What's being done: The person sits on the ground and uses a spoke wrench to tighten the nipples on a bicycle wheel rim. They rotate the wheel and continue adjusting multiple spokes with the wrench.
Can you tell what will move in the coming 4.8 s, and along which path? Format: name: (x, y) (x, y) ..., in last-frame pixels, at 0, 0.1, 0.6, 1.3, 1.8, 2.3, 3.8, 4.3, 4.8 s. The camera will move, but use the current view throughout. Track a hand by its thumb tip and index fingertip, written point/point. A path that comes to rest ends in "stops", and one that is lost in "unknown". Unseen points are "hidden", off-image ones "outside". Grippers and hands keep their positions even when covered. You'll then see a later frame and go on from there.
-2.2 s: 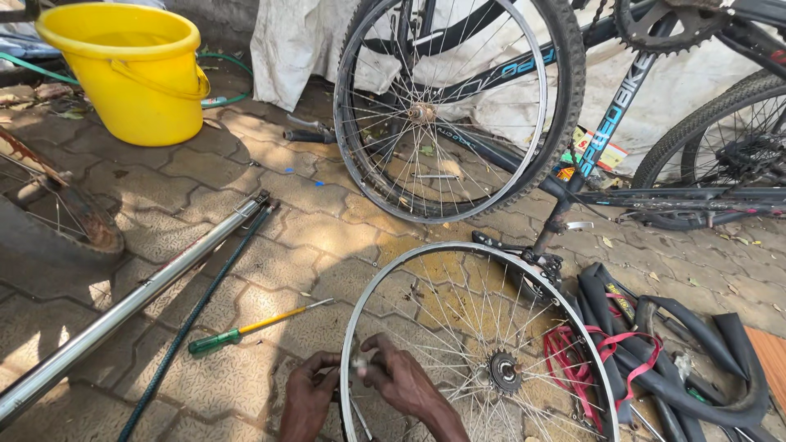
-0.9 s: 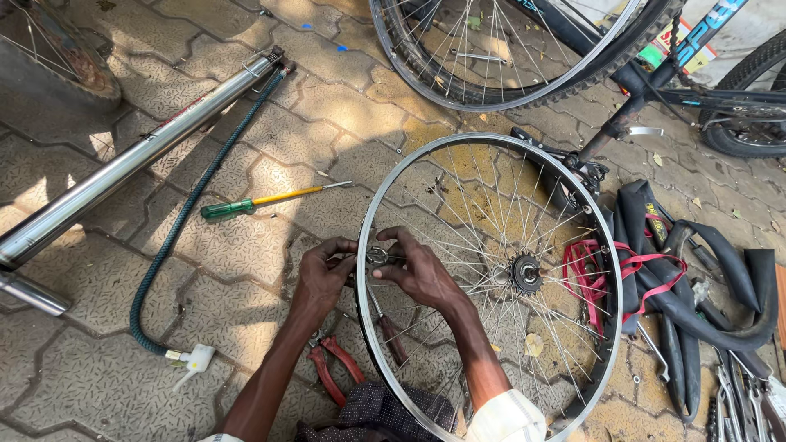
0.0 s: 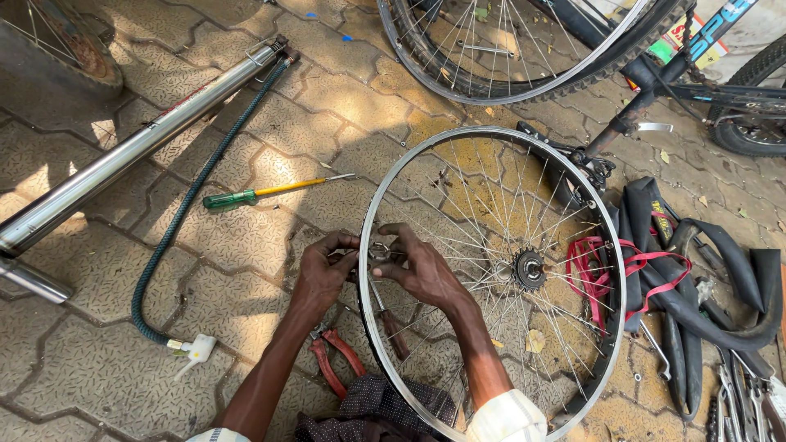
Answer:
silver spoked bicycle wheel without tire: (491, 282) (491, 282) (491, 270) (495, 260) (495, 247) (495, 239) (503, 208) (498, 208) (500, 197)
small round metal spoke wrench: (379, 252) (378, 249) (363, 231) (360, 191) (344, 181) (325, 170) (287, 127) (278, 128) (278, 124)
left hand: (357, 255)/(361, 247) (356, 256)/(359, 246) (338, 241)/(338, 239) (321, 230)/(324, 227) (304, 227)/(306, 225) (295, 226)/(297, 223) (242, 197)/(251, 196) (239, 203)/(244, 194) (209, 187)/(220, 172)
right hand: (377, 259)/(381, 237) (383, 244)/(388, 235) (366, 233)/(378, 229) (356, 200)/(361, 175) (332, 194)/(351, 161) (320, 191)/(334, 159) (269, 166)/(295, 111) (259, 130)/(283, 127) (289, 94)/(306, 116)

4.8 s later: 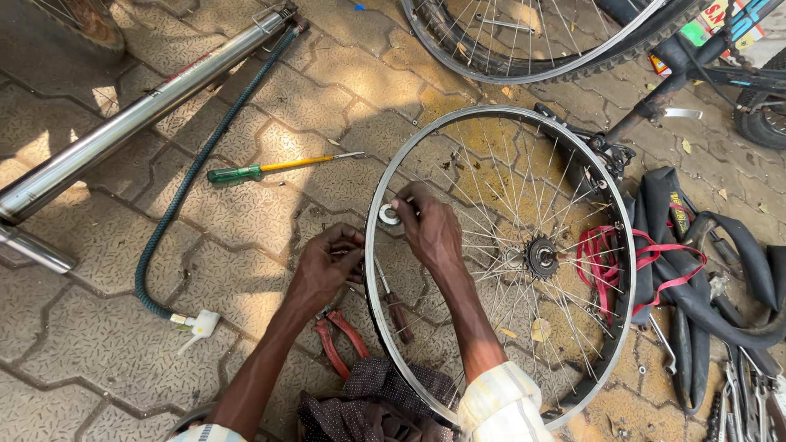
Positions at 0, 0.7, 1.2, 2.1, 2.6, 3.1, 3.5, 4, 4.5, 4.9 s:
silver spoked bicycle wheel without tire: (501, 265) (506, 271) (507, 276) (507, 278) (504, 273) (506, 268) (507, 272) (510, 271) (512, 274) (514, 276)
small round metal spoke wrench: (389, 214) (397, 222) (400, 233) (386, 238) (377, 232) (383, 230) (379, 231) (381, 237) (381, 235) (402, 223)
left hand: (362, 250)/(365, 242) (367, 259)/(369, 246) (374, 264)/(375, 262) (365, 247)/(369, 228) (361, 241)/(363, 237) (360, 238)/(363, 232) (360, 241)/(363, 234) (358, 242)/(361, 234) (359, 245)/(361, 240) (347, 244)/(341, 242)
right hand: (399, 203)/(401, 207) (392, 234)/(398, 216) (400, 235)/(402, 228) (388, 237)/(391, 230) (376, 231)/(383, 224) (378, 236)/(382, 220) (377, 233)/(382, 223) (380, 251)/(385, 219) (386, 237)/(393, 242) (394, 229)/(401, 213)

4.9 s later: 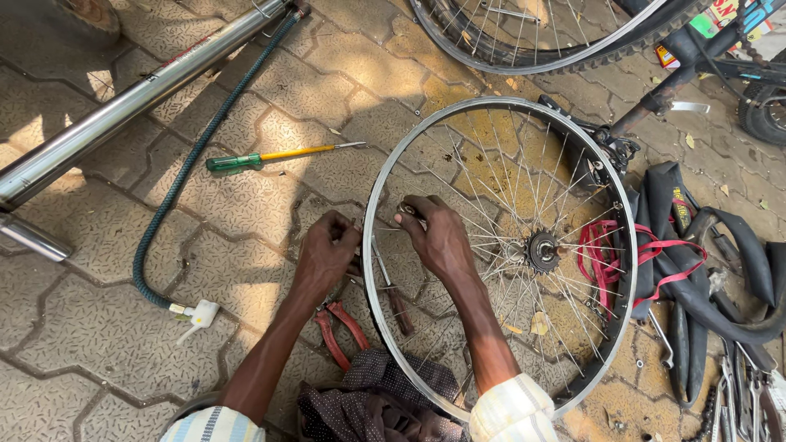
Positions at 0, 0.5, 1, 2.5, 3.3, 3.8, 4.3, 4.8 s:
silver spoked bicycle wheel without tire: (500, 259) (503, 254) (506, 257) (505, 248) (510, 242) (514, 251) stops
small round metal spoke wrench: (404, 211) (385, 218) (388, 224) (384, 207) (394, 180) (397, 186) (392, 199) (387, 202)
left hand: (356, 229)/(350, 228) (360, 224)/(369, 206) (365, 224)/(371, 217) (353, 214)/(358, 208) (360, 209)/(363, 204) (368, 220)/(370, 215) (363, 229)/(366, 223) (357, 238)/(359, 231)
right hand: (398, 216)/(403, 203) (391, 217)/(390, 216) (391, 223)/(390, 213) (382, 211)/(389, 220) (396, 181)/(406, 168) (405, 183)/(409, 189) (410, 193)/(407, 191) (401, 198)/(407, 195)

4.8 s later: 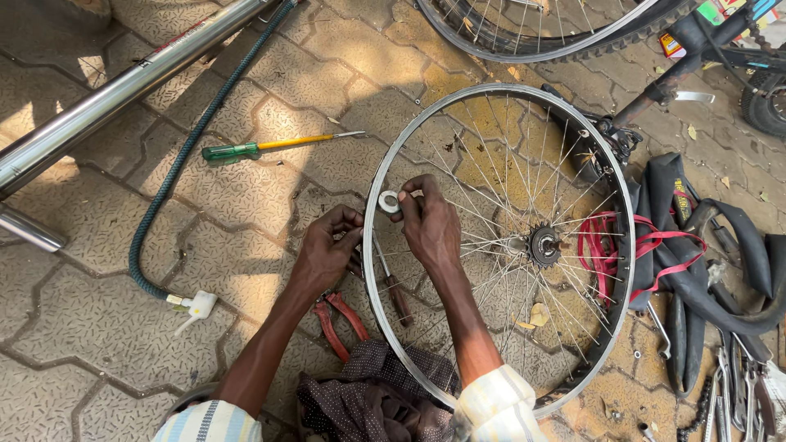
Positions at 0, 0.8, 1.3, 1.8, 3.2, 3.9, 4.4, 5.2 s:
small round metal spoke wrench: (389, 201) (384, 192) (383, 192) (380, 193) stops
left hand: (362, 234)/(364, 228) (357, 225)/(357, 220) (354, 223)/(356, 220) (351, 226)/(353, 218) (347, 229)/(350, 210) (350, 232)/(351, 227) (350, 226)/(351, 218) (345, 229)/(349, 216)
right hand: (402, 199)/(408, 195) (390, 201)/(402, 178) (391, 196)/(401, 175) (388, 192)/(396, 178) (384, 198)/(397, 178) (379, 194)/(385, 191) (374, 202)/(382, 185) (386, 187)/(392, 180)

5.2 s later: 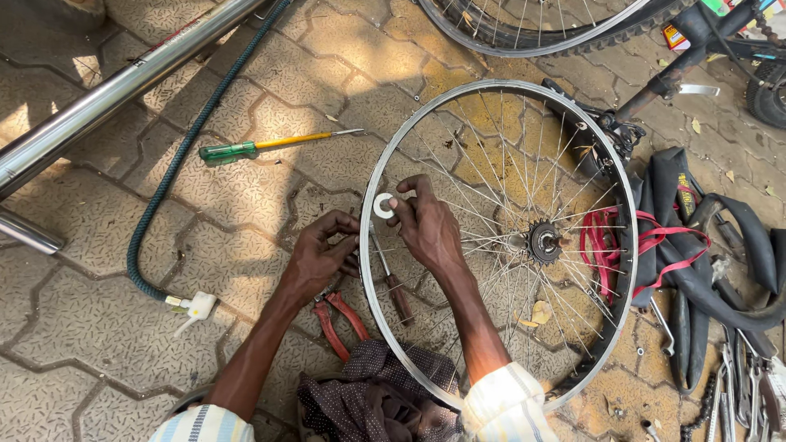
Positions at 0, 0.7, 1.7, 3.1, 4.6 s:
left hand: (355, 240)/(359, 228) (355, 223)/(361, 204) (359, 227)/(360, 222) (370, 183)/(375, 176) (358, 230)/(364, 228)
right hand: (394, 200)/(399, 192) (395, 203)/(400, 205) (397, 188)/(395, 191) (380, 230)/(389, 197) (392, 203)/(401, 188)

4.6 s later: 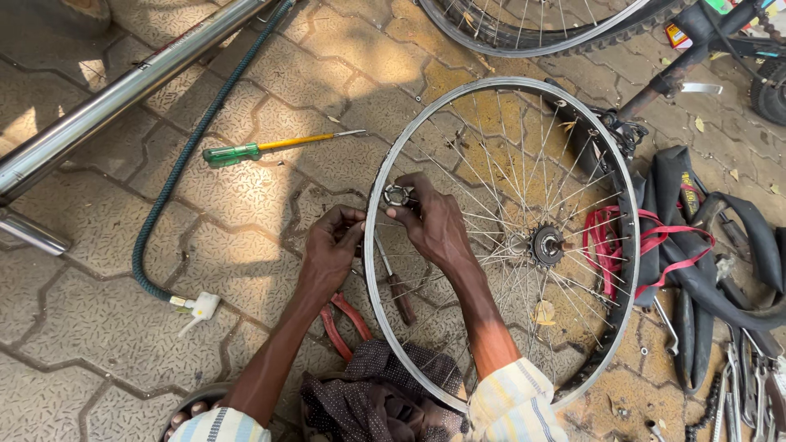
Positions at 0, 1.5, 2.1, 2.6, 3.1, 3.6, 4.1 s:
right hand: (394, 199)/(403, 185) (396, 183)/(405, 182) (397, 181)/(402, 181) (382, 191)/(389, 185) (396, 179)/(400, 179) (395, 178)/(403, 175) (391, 183)/(398, 177)

